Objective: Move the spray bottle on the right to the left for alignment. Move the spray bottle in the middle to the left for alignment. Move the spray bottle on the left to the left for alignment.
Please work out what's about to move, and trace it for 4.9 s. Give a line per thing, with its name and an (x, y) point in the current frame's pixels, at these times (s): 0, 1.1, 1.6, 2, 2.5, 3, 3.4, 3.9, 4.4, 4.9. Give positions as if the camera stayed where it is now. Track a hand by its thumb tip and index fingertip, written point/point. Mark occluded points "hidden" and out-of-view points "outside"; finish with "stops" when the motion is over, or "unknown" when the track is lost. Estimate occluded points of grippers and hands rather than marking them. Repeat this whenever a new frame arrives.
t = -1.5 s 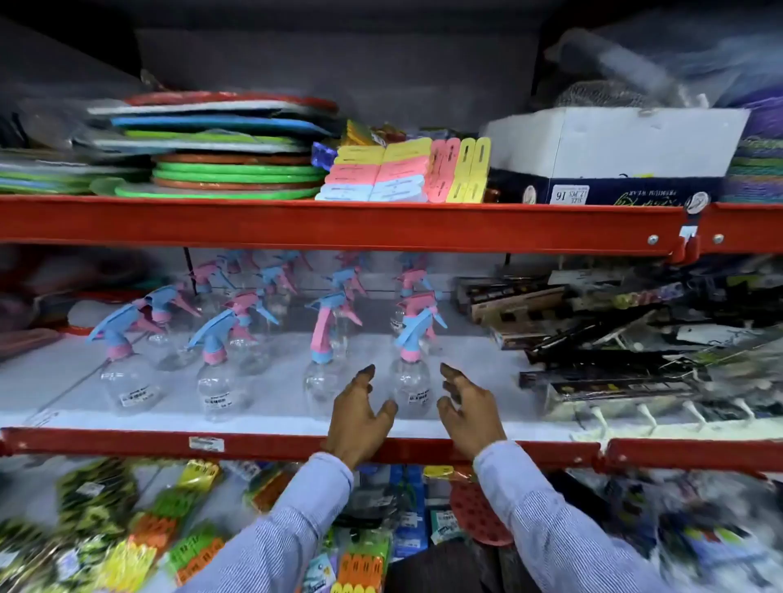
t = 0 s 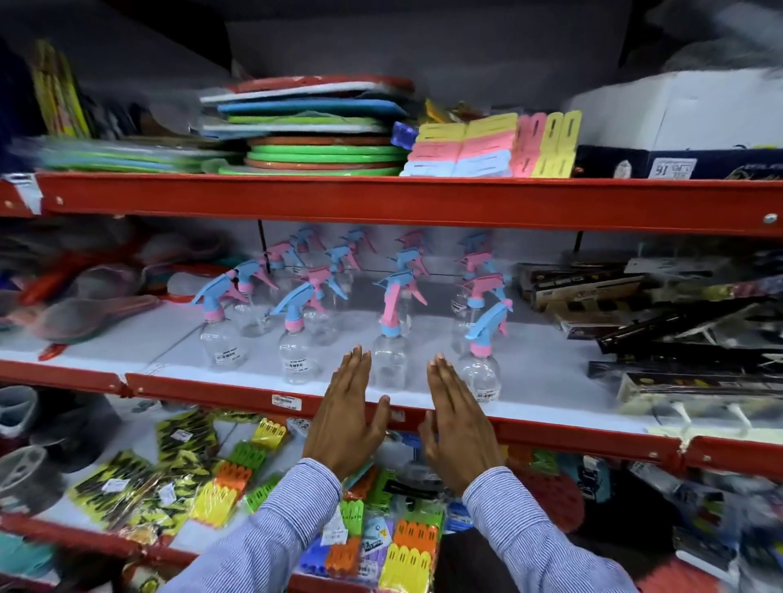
left hand: (387, 396)/(368, 349) (365, 385)/(371, 362) (353, 387)/(346, 345) (291, 394)/(283, 351) (271, 376)/(266, 336) (257, 368)/(273, 341) (245, 374)/(254, 342) (192, 368)/(180, 335) (190, 358)/(196, 328) (169, 364)/(173, 331)
right hand: (430, 414)/(432, 363) (401, 386)/(401, 357) (399, 391)/(410, 352) (337, 408)/(333, 361) (300, 368)/(325, 335) (300, 372)/(306, 344) (297, 373)/(313, 342) (208, 373)/(222, 336) (213, 351)/(212, 337) (207, 359)/(228, 335)

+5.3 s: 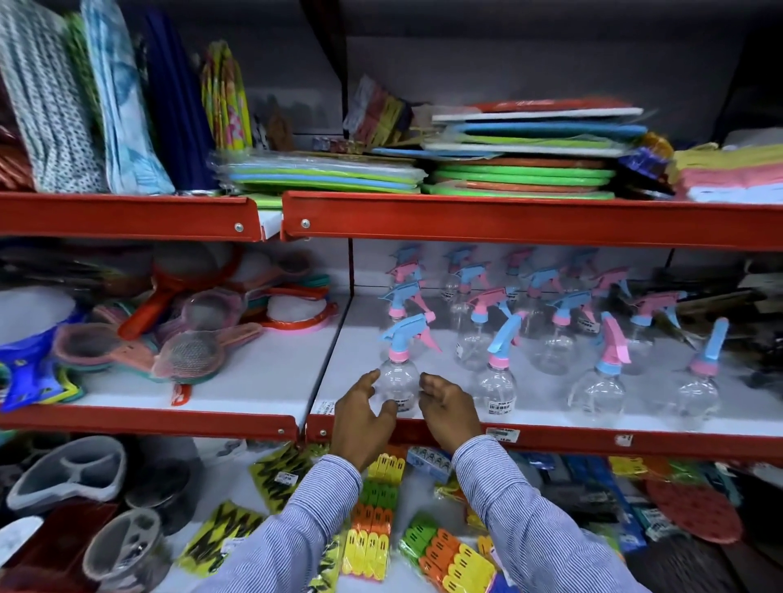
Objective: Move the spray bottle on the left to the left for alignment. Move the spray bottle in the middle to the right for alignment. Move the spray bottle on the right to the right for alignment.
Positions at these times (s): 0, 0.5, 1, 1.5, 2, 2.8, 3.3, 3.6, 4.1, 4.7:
left hand: (392, 401)/(381, 369) (388, 399)/(381, 368) (398, 407)/(385, 362) (509, 428)/(487, 389) (504, 407)/(478, 382) (495, 405)/(472, 374) (540, 423)/(525, 373) (616, 441)/(600, 384) (632, 425)/(591, 392) (617, 417)/(586, 379)
right hand: (424, 399)/(421, 378) (422, 400)/(421, 379) (454, 409)/(444, 376) (550, 419)/(554, 381) (528, 405)/(516, 384) (528, 405)/(521, 387) (615, 419)/(600, 390) (641, 432)/(655, 381) (637, 417)/(618, 380) (642, 415)/(626, 389)

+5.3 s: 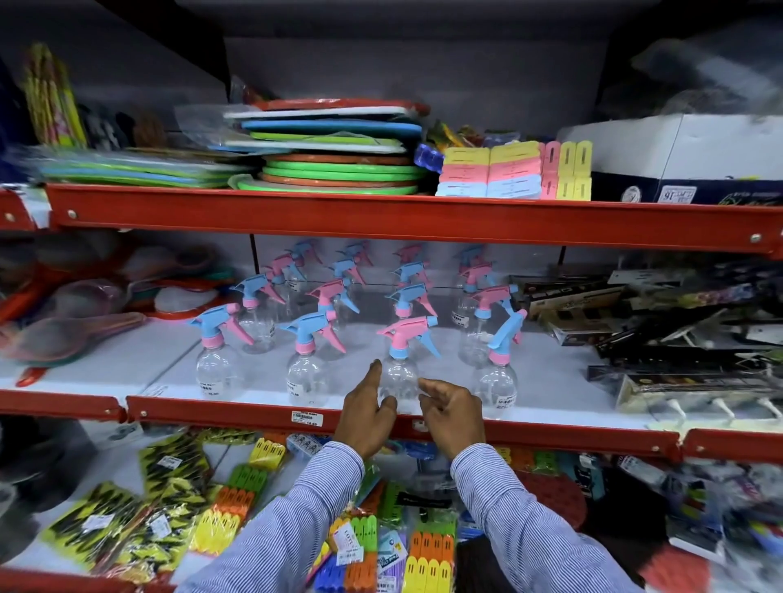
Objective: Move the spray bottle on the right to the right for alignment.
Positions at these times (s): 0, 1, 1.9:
left hand: (389, 396)/(377, 360) (496, 411)/(478, 374) (499, 412)/(484, 371)
right hand: (422, 399)/(419, 381) (520, 404)/(522, 366) (527, 403)/(521, 381)

